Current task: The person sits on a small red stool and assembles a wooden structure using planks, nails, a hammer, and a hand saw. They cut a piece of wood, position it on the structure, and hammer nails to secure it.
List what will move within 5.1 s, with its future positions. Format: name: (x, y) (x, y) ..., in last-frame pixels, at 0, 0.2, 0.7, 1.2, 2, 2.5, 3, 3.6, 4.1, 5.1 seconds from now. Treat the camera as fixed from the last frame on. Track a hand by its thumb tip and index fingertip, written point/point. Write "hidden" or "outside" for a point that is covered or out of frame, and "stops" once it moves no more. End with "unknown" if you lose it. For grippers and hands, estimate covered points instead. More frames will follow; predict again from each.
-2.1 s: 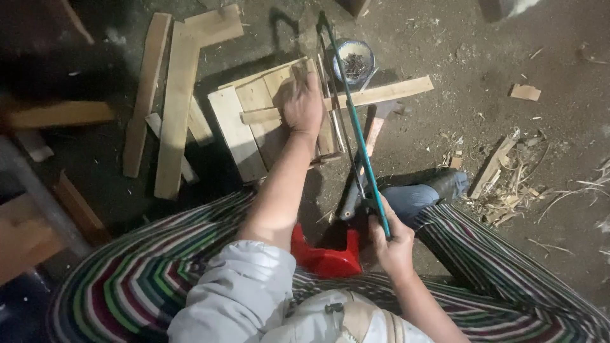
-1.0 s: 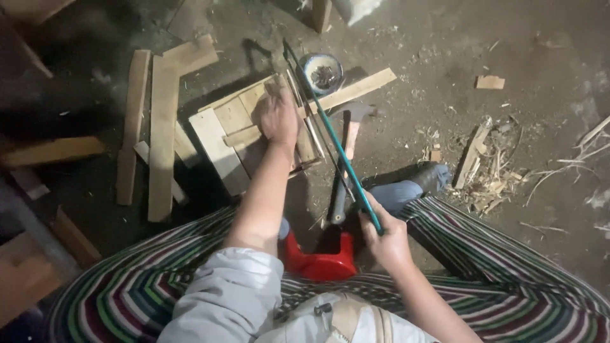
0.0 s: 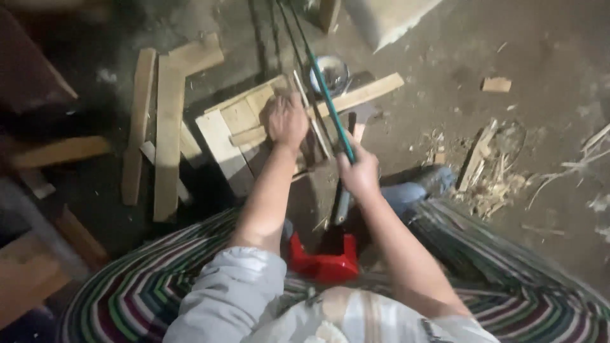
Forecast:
teal hacksaw: (316, 76) (319, 105) (316, 83) (352, 132) (343, 154) (340, 154) (327, 121) (316, 97) (347, 171) (333, 133)
thin wooden strip: (318, 110) (315, 114) (322, 119) (324, 125) (321, 122) (321, 122) (324, 125) (323, 126) (320, 123) (323, 127)
left hand: (299, 107)/(297, 105) (293, 108)/(290, 106) (297, 108)/(294, 95) (304, 113)/(295, 113) (299, 115)/(294, 114) (303, 112)/(295, 110) (306, 120)/(301, 120) (306, 122)/(299, 119) (306, 116)/(294, 112) (306, 123)/(299, 125)
right hand: (339, 156)/(342, 134) (340, 182)/(341, 160) (332, 157)/(333, 132) (370, 221)/(375, 194) (375, 240)/(376, 216) (370, 241)/(373, 218) (351, 205)/(354, 180) (339, 176)/(339, 152) (380, 257)/(376, 225) (360, 211)/(362, 188)

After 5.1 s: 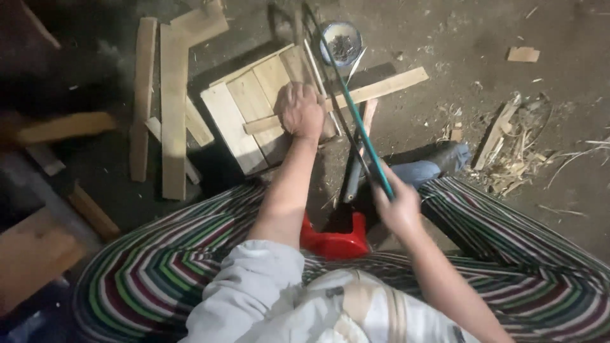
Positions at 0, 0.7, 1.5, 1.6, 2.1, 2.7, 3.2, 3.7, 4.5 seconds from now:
teal hacksaw: (348, 105) (325, 79) (329, 87) (323, 82) (453, 110) (452, 84) (464, 91) stops
thin wooden strip: (335, 101) (331, 98) (276, 121) (278, 122) (284, 113) (283, 101) (314, 112) (324, 91) (320, 96)
left hand: (318, 97)/(311, 98) (312, 92)/(301, 90) (312, 94)/(301, 84) (314, 98)/(303, 96) (318, 107)/(301, 96) (286, 103)/(276, 92) (313, 89)/(297, 89) (288, 91)/(285, 87) (287, 94)/(287, 89)
right hand: (374, 189)/(377, 165) (349, 155)/(347, 126) (351, 163)/(355, 143) (349, 165)/(347, 136) (456, 213)/(466, 189) (418, 165)/(439, 132) (330, 142)/(330, 131) (337, 121)/(338, 115) (332, 123)/(334, 119)

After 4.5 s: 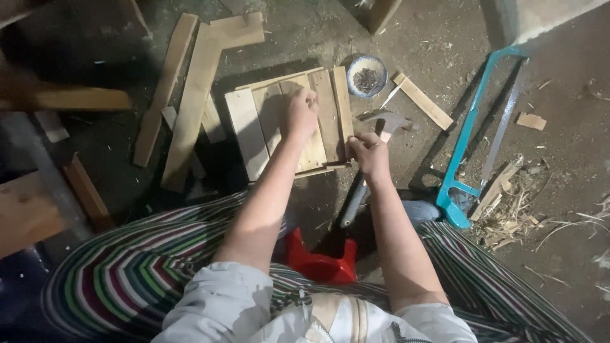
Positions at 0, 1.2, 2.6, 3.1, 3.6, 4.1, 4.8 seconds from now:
wooden box structure: (286, 124) (286, 124) (282, 118) (292, 148) (310, 141) (289, 138) (288, 142)
thin wooden strip: (343, 112) (335, 114) (387, 152) stops
claw hammer: (367, 171) (367, 171) (367, 171) (367, 171) (367, 171) (359, 167) (353, 180)
left hand: (313, 104)/(314, 100) (327, 113)/(324, 107) (219, 106)/(227, 124) (251, 122)/(272, 127) (268, 125)/(265, 130) (282, 128)/(247, 116) (280, 134)/(257, 123)
right hand: (350, 140)/(353, 137) (348, 140)/(349, 134) (302, 181)/(327, 136) (275, 193)/(278, 200) (294, 201)/(303, 177) (367, 144)/(380, 142) (349, 177)/(359, 154)

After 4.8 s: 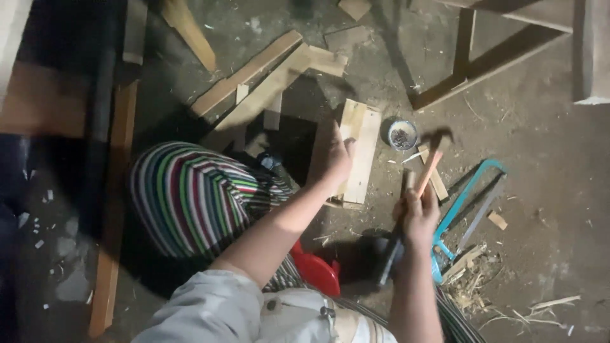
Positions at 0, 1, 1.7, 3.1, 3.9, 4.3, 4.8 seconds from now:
wooden box structure: (348, 152) (356, 148) (355, 155) (370, 163) (361, 138) (349, 129) (345, 128)
claw hammer: (417, 195) (384, 174) (419, 198) hidden (371, 224) stops
left hand: (352, 142)/(334, 126) (360, 128)/(341, 105) (367, 146)/(332, 124) (345, 152)/(324, 153) (340, 119)/(315, 112) (322, 117)/(298, 114) (320, 116)/(297, 114)
right hand: (409, 194)/(421, 180) (379, 166)/(391, 133) (411, 195)/(436, 162) (364, 200)/(403, 180) (395, 170)/(403, 162) (390, 155)/(398, 145) (385, 140)/(400, 135)

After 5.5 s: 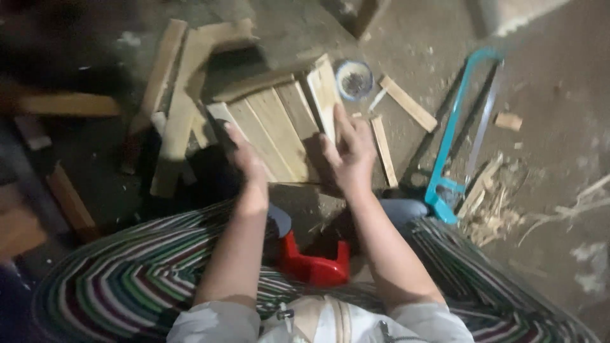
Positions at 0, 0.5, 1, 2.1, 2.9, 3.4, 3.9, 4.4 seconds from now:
wooden box structure: (278, 124) (303, 157) (295, 161) (287, 164) (287, 165) (317, 160) (281, 153) (262, 130)
left hand: (227, 119)/(230, 135) (250, 121)/(233, 121) (327, 129)/(330, 111) (336, 141)/(332, 123) (335, 139)/(331, 122) (304, 130)/(301, 128) (257, 134)/(231, 104) (266, 104)/(235, 67)
right hand: (321, 136)/(339, 108) (327, 188)/(346, 162) (333, 194)/(358, 165) (351, 189)/(368, 159) (335, 193)/(352, 161) (318, 190)/(339, 161) (258, 197)/(272, 154) (504, 182)/(505, 155)

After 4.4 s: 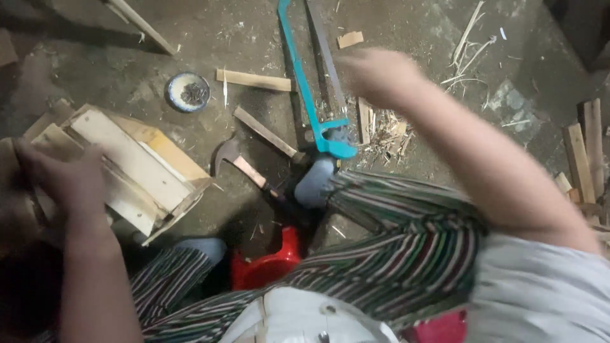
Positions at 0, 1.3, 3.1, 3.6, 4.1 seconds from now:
wooden box structure: (110, 176) (116, 162) (123, 166) (141, 148) (97, 151)
small wood scrap: hidden (396, 116) (404, 122) (419, 89) (394, 115)
left hand: (94, 152)/(17, 142) (88, 158)/(34, 150) (82, 154)/(53, 149) (75, 130)/(72, 116) (199, 148)/(142, 118)
right hand: (348, 83)/(336, 58) (421, 126)/(429, 115) (399, 128)/(402, 119) (415, 100)/(419, 91) (393, 120)/(393, 117)

